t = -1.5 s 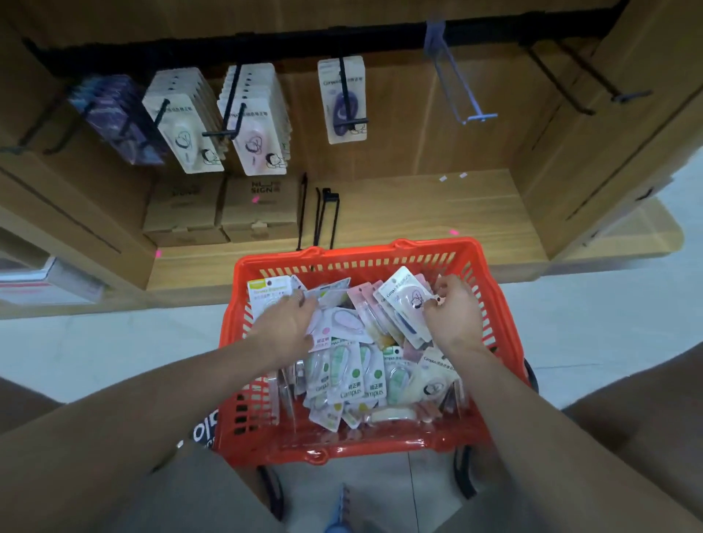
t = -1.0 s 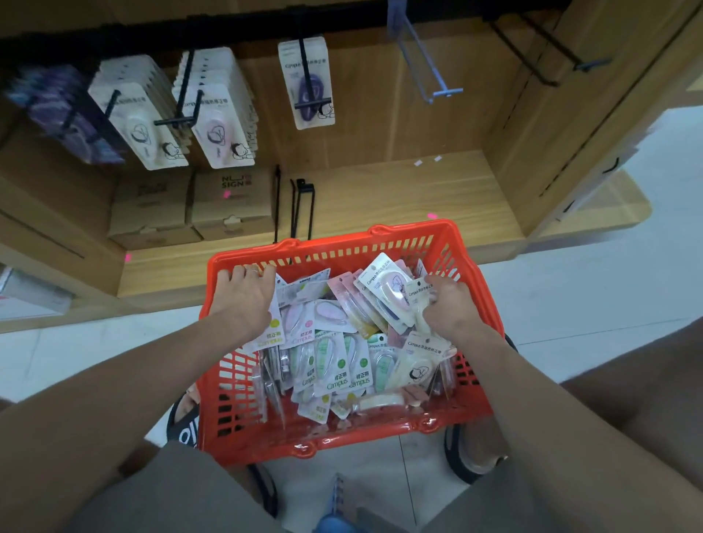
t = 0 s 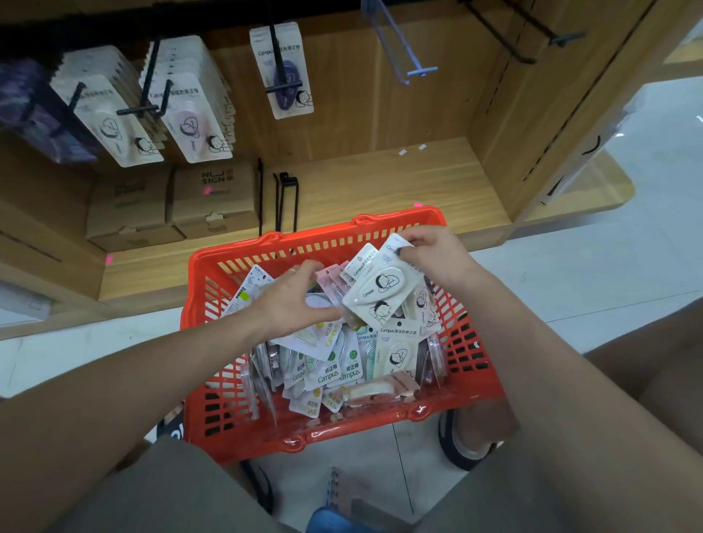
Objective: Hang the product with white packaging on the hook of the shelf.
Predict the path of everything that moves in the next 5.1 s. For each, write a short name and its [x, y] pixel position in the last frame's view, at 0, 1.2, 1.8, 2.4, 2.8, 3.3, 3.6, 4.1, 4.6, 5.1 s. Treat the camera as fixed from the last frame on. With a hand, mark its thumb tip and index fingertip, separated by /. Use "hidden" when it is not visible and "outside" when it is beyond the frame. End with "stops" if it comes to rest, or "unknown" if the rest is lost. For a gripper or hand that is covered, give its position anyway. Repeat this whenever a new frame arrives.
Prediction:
white correction tape pack: [395, 352] hidden [355, 348] [342, 288] [311, 275] [224, 232] [166, 201] [2, 185] outside outside
white correction tape pack: hidden hidden hidden hidden hidden [255, 197] [217, 168] [98, 150] [64, 181] [12, 217]
white correction tape pack: [381, 286] [321, 328] [329, 312] [320, 328] [302, 319] [257, 286] [230, 269] [128, 265] [97, 271] [71, 273]
pink correction tape pack: [362, 262] [362, 262] [362, 262] [362, 262] [379, 270] [324, 230] [228, 188] hidden hidden hidden
left hand: [344, 314]/[323, 266] [334, 320]/[326, 288] [351, 296]/[355, 300] [354, 304]/[349, 283] [330, 283]/[322, 271] [256, 217]/[261, 215] [219, 184]/[226, 178] [110, 162]/[126, 154] [66, 169]/[99, 184] [35, 199]/[67, 216]
right hand: [403, 253]/[388, 249] [367, 397]/[363, 366] [386, 328]/[375, 315] [403, 281]/[402, 260] [377, 293]/[395, 273] [323, 251]/[332, 237] [266, 187]/[232, 212] [114, 165]/[100, 180] [58, 233]/[109, 212] [86, 230]/[92, 217]

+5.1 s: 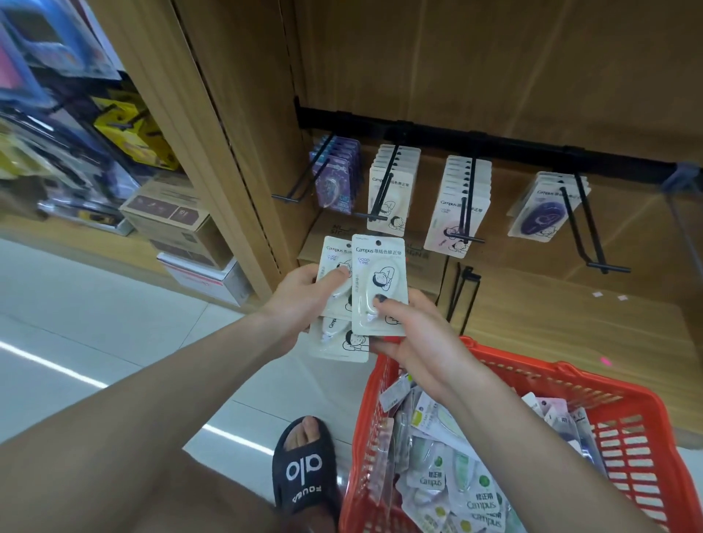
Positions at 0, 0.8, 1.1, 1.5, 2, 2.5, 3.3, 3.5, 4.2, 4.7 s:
white correction tape pack: [379, 285] [376, 221] [380, 201] [380, 201] [380, 201] [380, 201] hidden hidden hidden hidden
white correction tape pack: [337, 278] [315, 263] [326, 260] [345, 266] [369, 266] [370, 256] [387, 206] stops
white correction tape pack: [339, 327] [309, 309] [313, 308] [316, 316] [314, 295] [313, 294] [338, 285] [345, 282] [376, 280] [372, 260]
pink correction tape pack: hidden hidden hidden hidden hidden hidden hidden hidden [422, 282] [456, 281]
left hand: [348, 264]/[353, 279] [319, 248]/[321, 267] [330, 244]/[321, 277] [343, 243]/[318, 283] [328, 261]/[316, 266] [329, 259]/[318, 261] [351, 262]/[335, 255] [358, 256]/[342, 250] [386, 273]/[374, 256] [378, 253]/[368, 233]
right hand: [373, 304]/[372, 289] [372, 241]/[379, 238] [374, 229]/[395, 242] [342, 269]/[355, 282] [369, 290]/[378, 268] [370, 272]/[377, 262] [373, 228]/[392, 242] [394, 244]/[360, 264] [412, 287]/[411, 281] [465, 290]/[460, 278]

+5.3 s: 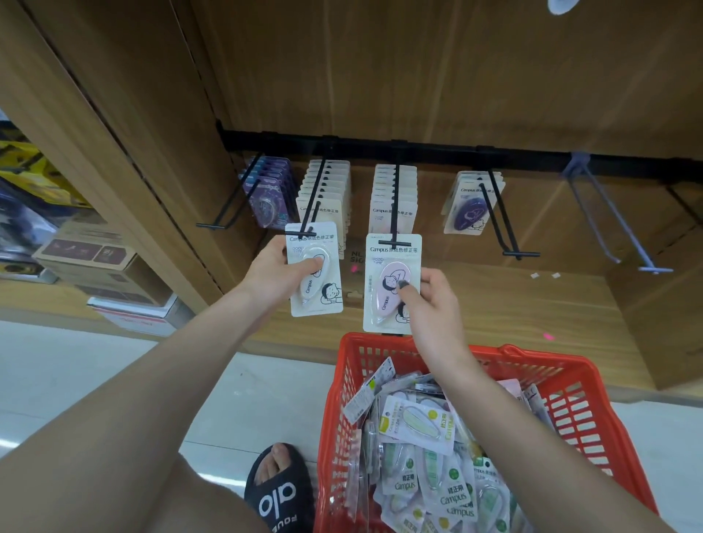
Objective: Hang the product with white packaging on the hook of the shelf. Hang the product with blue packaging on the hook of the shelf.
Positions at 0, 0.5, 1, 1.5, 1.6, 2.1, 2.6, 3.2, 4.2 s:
white correction tape pack: [314, 269] [317, 244] [320, 234] stops
pink correction tape pack: [391, 282] [392, 243] [388, 239] stops
white correction tape pack: hidden [528, 471] [528, 471] [528, 471] [528, 471] [525, 460] [516, 445] [484, 423] [482, 417]
left hand: [320, 261]/[309, 245] [325, 240]/[305, 219] [323, 241]/[299, 244] [405, 413]/[395, 383] [429, 430]/[416, 393] [491, 445]/[475, 399] [508, 450]/[488, 414] [477, 409]/[470, 394] [473, 403]/[472, 390]
right hand: [404, 281]/[401, 274] [402, 247]/[401, 253] [418, 269]/[428, 264] [530, 406]/[529, 393] [530, 433]/[536, 409] [537, 478]/[550, 446] [510, 467]/[542, 435] [533, 446]/[557, 417] [504, 448]/[520, 409]

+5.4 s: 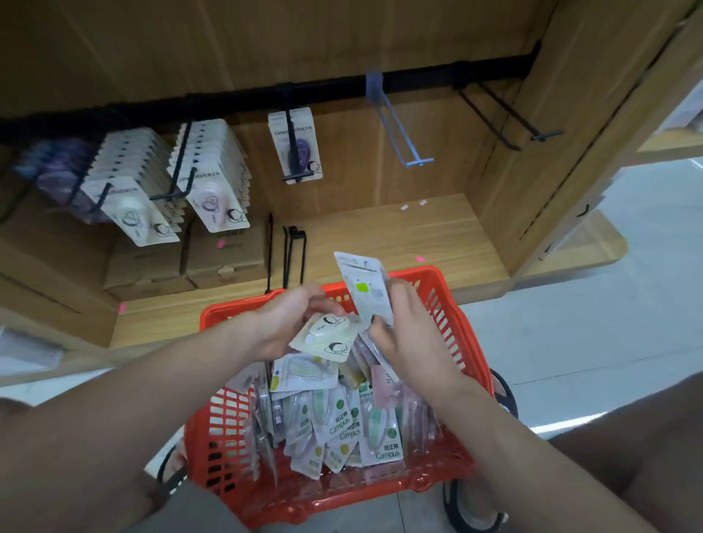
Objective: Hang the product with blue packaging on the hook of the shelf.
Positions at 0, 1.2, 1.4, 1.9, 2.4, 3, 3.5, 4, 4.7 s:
white correction tape pack: [326, 336] hidden hidden hidden hidden [276, 282] [266, 281] [257, 293] [247, 294]
blue correction tape pack: hidden [289, 334] [299, 329] [295, 315] [320, 293] [313, 250] [319, 225] [305, 212] [286, 155]
blue correction tape pack: hidden [273, 251] [278, 251] [275, 245] [265, 244] [239, 233] [233, 224] [239, 223] [231, 220]
blue correction tape pack: hidden [267, 301] [273, 301] [270, 291] [271, 292] [261, 272] [254, 270] [254, 282] [250, 279]
left hand: [328, 292]/[344, 320] [285, 282]/[304, 271] [288, 283]/[306, 275] [285, 268]/[297, 267] [282, 268]/[288, 260] [267, 246]/[264, 239] [259, 239]/[251, 229] [266, 248]/[253, 224] [262, 242]/[253, 224]
right hand: [377, 318]/[376, 294] [345, 314]/[287, 288] [334, 313]/[299, 299] [322, 304]/[292, 269] [336, 282]/[346, 274] [340, 263]/[354, 245] [329, 258]/[327, 241] [314, 240]/[312, 227] [294, 190]/[311, 194]

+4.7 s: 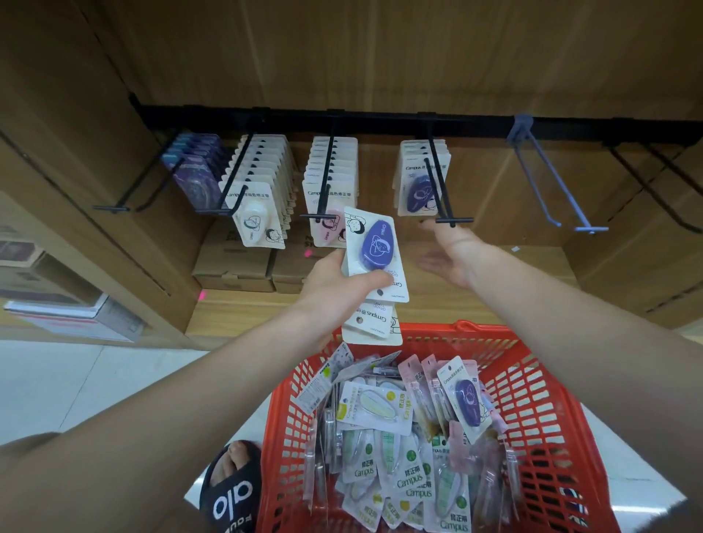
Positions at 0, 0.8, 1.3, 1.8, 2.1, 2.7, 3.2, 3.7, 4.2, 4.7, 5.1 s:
white correction tape pack: [371, 332] [357, 346] [346, 340] [349, 342] [354, 338] [351, 300] [378, 327] [355, 264] [302, 279] [239, 264] [294, 278]
blue correction tape pack: [376, 254] [425, 290] [431, 323] [444, 259] [434, 228] [421, 195] stops
blue correction tape pack: [370, 314] [372, 308] [369, 288] [371, 290] [371, 286] [383, 286] [416, 290] [407, 287] [418, 291] [437, 257] [405, 294]
left hand: [393, 279]/[383, 257] [399, 294]/[398, 282] [385, 272]/[382, 275] [389, 275]/[385, 275] [379, 271]/[381, 278] [394, 286]/[375, 238] [423, 310]/[379, 270] [378, 285]/[373, 261] [288, 261]/[300, 247] [222, 242]/[231, 231] [264, 264]/[260, 259]
right hand: [414, 224]/[424, 228] [425, 291]/[450, 276] [438, 326]/[435, 317] [445, 261]/[440, 258] [430, 232]/[432, 235] [420, 253]/[423, 242] [431, 287]/[443, 283] [417, 303]/[414, 301] [424, 306]/[424, 288] [441, 273]/[446, 256] [417, 303]/[405, 285]

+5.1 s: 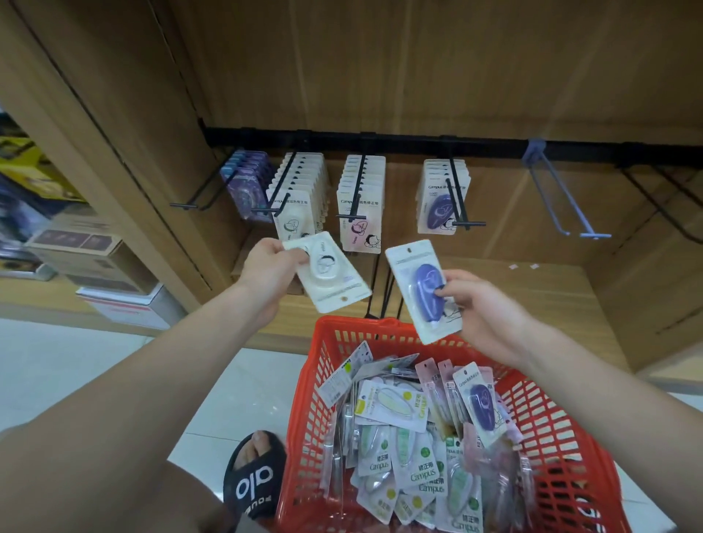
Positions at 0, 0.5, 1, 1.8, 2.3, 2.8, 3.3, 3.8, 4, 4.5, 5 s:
white correction tape pack: [326, 271] [347, 322] [296, 246] [281, 252] [280, 250] [287, 230] stops
blue correction tape pack: [424, 290] [395, 310] [446, 271] [466, 273] [460, 264] [444, 219] [439, 211] stops
blue correction tape pack: [480, 403] [480, 403] [480, 403] [480, 403] [480, 403] [480, 403] [480, 403] [477, 401] [473, 400] [465, 405] [460, 394]
left hand: [302, 258]/[298, 253] [365, 312]/[355, 297] [302, 253]/[289, 248] [283, 255]/[273, 253] [281, 253]/[270, 245] [284, 236]/[268, 221] [293, 254]/[262, 256] [433, 390]/[412, 361] [450, 399]/[439, 360] [457, 390]/[450, 369] [460, 384]/[447, 357]
right hand: [434, 297]/[424, 282] [409, 319]/[394, 302] [453, 281]/[450, 265] [473, 282]/[474, 269] [465, 273]/[465, 266] [443, 226]/[448, 222] [450, 242]/[466, 242] [489, 387]/[496, 379] [484, 417]/[492, 401] [471, 409]/[481, 400] [461, 396]/[457, 383]

